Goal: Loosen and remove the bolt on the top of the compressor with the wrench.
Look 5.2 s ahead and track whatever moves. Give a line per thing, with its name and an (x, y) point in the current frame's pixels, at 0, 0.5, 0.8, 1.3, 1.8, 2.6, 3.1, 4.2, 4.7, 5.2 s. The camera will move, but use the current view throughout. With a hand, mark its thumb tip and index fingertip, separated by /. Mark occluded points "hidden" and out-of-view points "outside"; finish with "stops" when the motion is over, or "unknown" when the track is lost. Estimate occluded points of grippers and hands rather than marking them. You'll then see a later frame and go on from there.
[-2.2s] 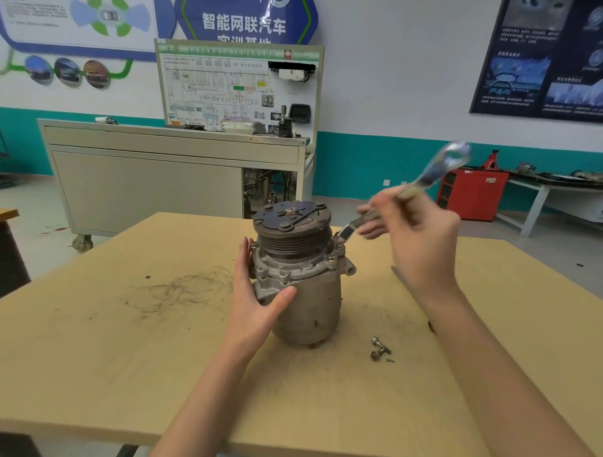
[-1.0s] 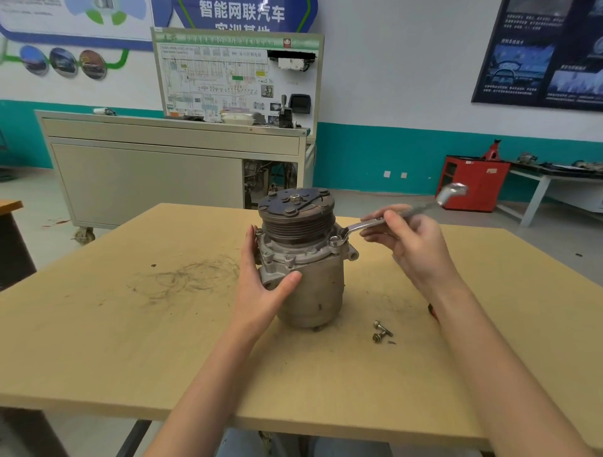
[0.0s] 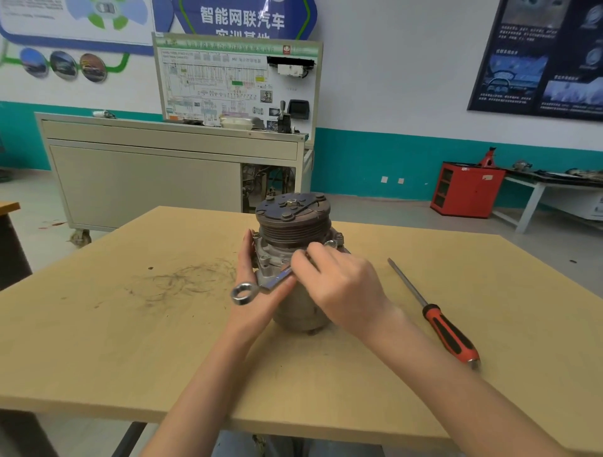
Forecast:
silver double-ended ring wrench: (287, 271) (389, 230) (346, 211) (296, 231) (267, 266) (264, 271) (370, 214) (267, 273) (346, 217) (334, 200)
left hand: (301, 272)/(252, 228) (280, 263)/(237, 216) (278, 262)/(242, 220) (286, 268)/(243, 223) (283, 270)/(246, 229) (288, 268)/(246, 226) (285, 268)/(245, 223) (291, 269)/(247, 226) (285, 270)/(247, 225) (286, 268)/(248, 226)
right hand: (301, 249)/(302, 254) (371, 229)/(356, 230) (342, 206)/(334, 209) (299, 235)/(304, 232) (285, 243)/(287, 244) (284, 254)/(288, 252) (354, 211)/(350, 213) (283, 252)/(289, 259) (342, 212)/(344, 204) (312, 212)/(320, 212)

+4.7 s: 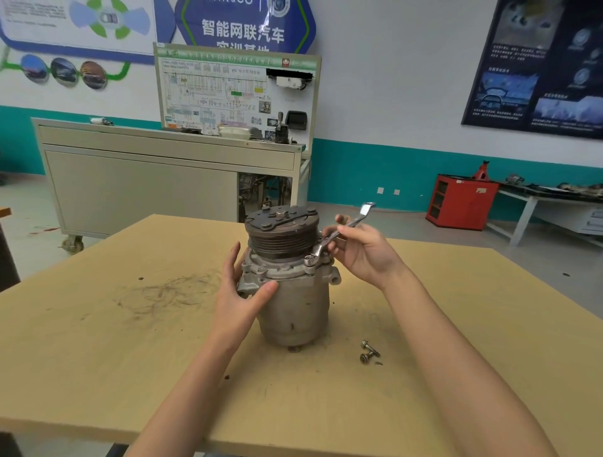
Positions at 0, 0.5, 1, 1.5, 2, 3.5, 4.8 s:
silver double-ended ring wrench: (340, 232) (327, 216) (259, 287) (339, 227) (286, 217) (363, 195) (358, 233)
right hand: (336, 226)/(338, 218) (304, 228)/(313, 227) (271, 268)/(280, 271) (338, 215)/(334, 217) (280, 232)/(296, 234) (358, 184)/(348, 197) (355, 227)/(346, 228)

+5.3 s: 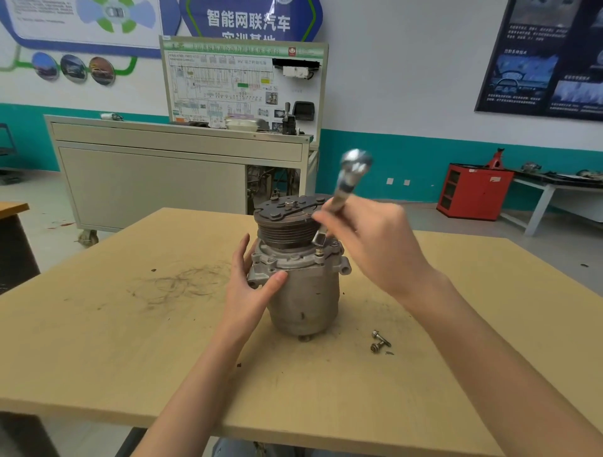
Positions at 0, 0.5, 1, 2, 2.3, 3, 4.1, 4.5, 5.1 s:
silver double-ended ring wrench: (338, 200) (269, 275) (273, 259) (347, 217) (367, 201) (262, 261) (365, 194) (272, 243) (386, 224)
left hand: (286, 273)/(250, 230) (285, 273)/(259, 239) (286, 272)/(251, 233) (286, 273)/(250, 230) (288, 271)/(251, 231) (287, 269)/(253, 235) (285, 273)/(250, 230) (287, 270)/(255, 234) (286, 273)/(251, 230)
right hand: (316, 213)/(321, 215) (296, 251)/(288, 256) (293, 250)/(297, 252) (344, 212)/(344, 206) (367, 194)/(356, 196) (291, 246)/(287, 251) (354, 188)/(347, 198) (291, 246)/(292, 239) (359, 224)/(346, 227)

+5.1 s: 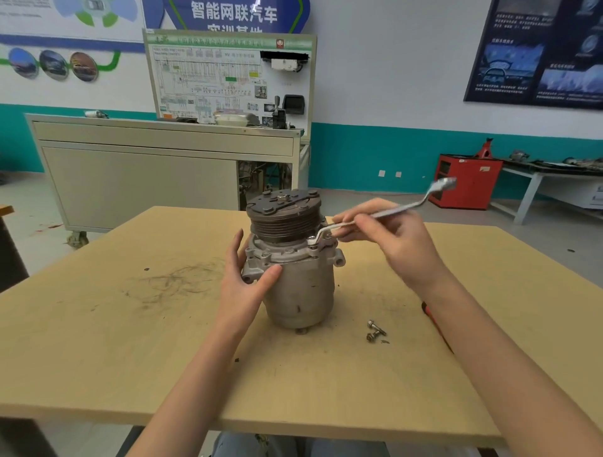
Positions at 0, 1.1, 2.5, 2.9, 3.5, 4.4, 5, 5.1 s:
silver double-ended ring wrench: (379, 215) (262, 246) (322, 184) (253, 266) (245, 270) (361, 169) (252, 257) (252, 264)
left hand: (280, 267)/(244, 225) (282, 264)/(252, 234) (281, 267)/(242, 226) (281, 267)/(243, 228) (277, 263)/(250, 227) (281, 267)/(244, 225) (278, 269)/(248, 236) (276, 269)/(245, 232)
right hand: (352, 215)/(339, 219) (286, 234)/(283, 234) (305, 195)/(312, 196) (273, 242)/(280, 251) (267, 247)/(272, 251) (334, 181)/(332, 189) (277, 245)/(276, 242) (279, 249)/(280, 246)

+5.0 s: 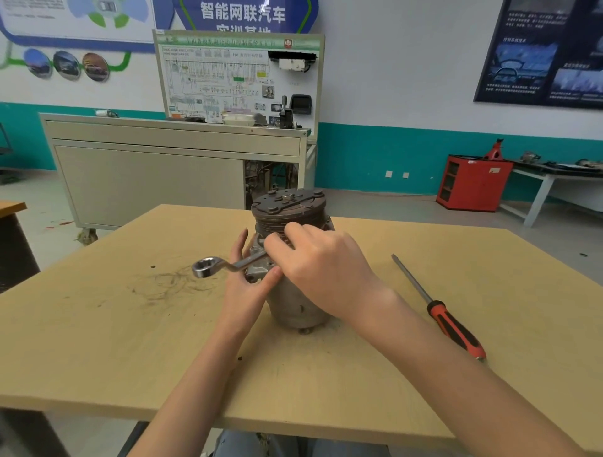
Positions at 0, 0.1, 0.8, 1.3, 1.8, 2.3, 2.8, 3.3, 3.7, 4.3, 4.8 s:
silver double-ended ring wrench: (256, 256) (255, 263) (302, 267) (351, 211) (332, 186) (264, 264) (356, 207) (382, 173) (271, 237) (392, 219) (341, 185)
long metal bolt: (317, 244) (317, 244) (317, 244) (317, 244) (317, 244) (317, 244) (317, 244) (317, 244) (317, 244) (317, 244) (333, 212)
left hand: (282, 268)/(253, 235) (280, 268)/(250, 231) (292, 270)/(250, 226) stops
right hand: (281, 244)/(280, 241) (283, 248)/(284, 246) (302, 250)/(303, 245) (349, 206)/(347, 204) (315, 202)/(319, 202) (282, 252)/(287, 250) (350, 203)/(349, 197) (355, 177)/(348, 190) (290, 242)/(292, 232) (368, 214)/(358, 218) (328, 205)/(326, 212)

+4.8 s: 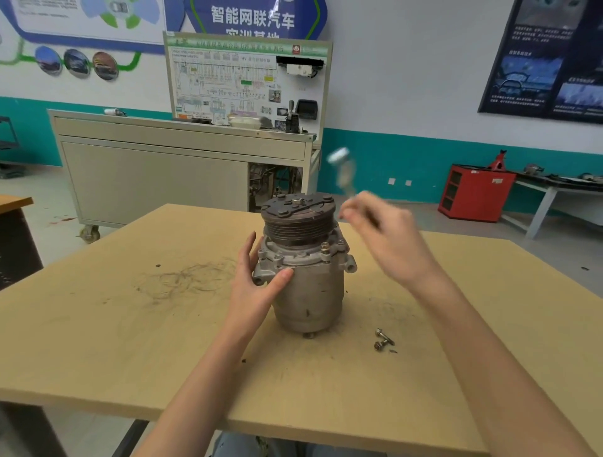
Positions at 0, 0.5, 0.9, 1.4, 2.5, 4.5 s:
silver double-ended ring wrench: (352, 191) (392, 185) (399, 310) (390, 311) (415, 275) (380, 228)
long metal bolt: (343, 218) (367, 207) (395, 325) (386, 327) stops
left hand: (292, 270)/(255, 228) (292, 270)/(256, 227) (298, 267)/(258, 227) (355, 260)/(267, 199) (310, 273)/(260, 226) (304, 271)/(258, 229)
right hand: (339, 211)/(336, 218) (361, 190)/(366, 201) (385, 308)/(395, 313) (374, 310)/(383, 312) (412, 274)/(410, 266) (343, 230)/(331, 234)

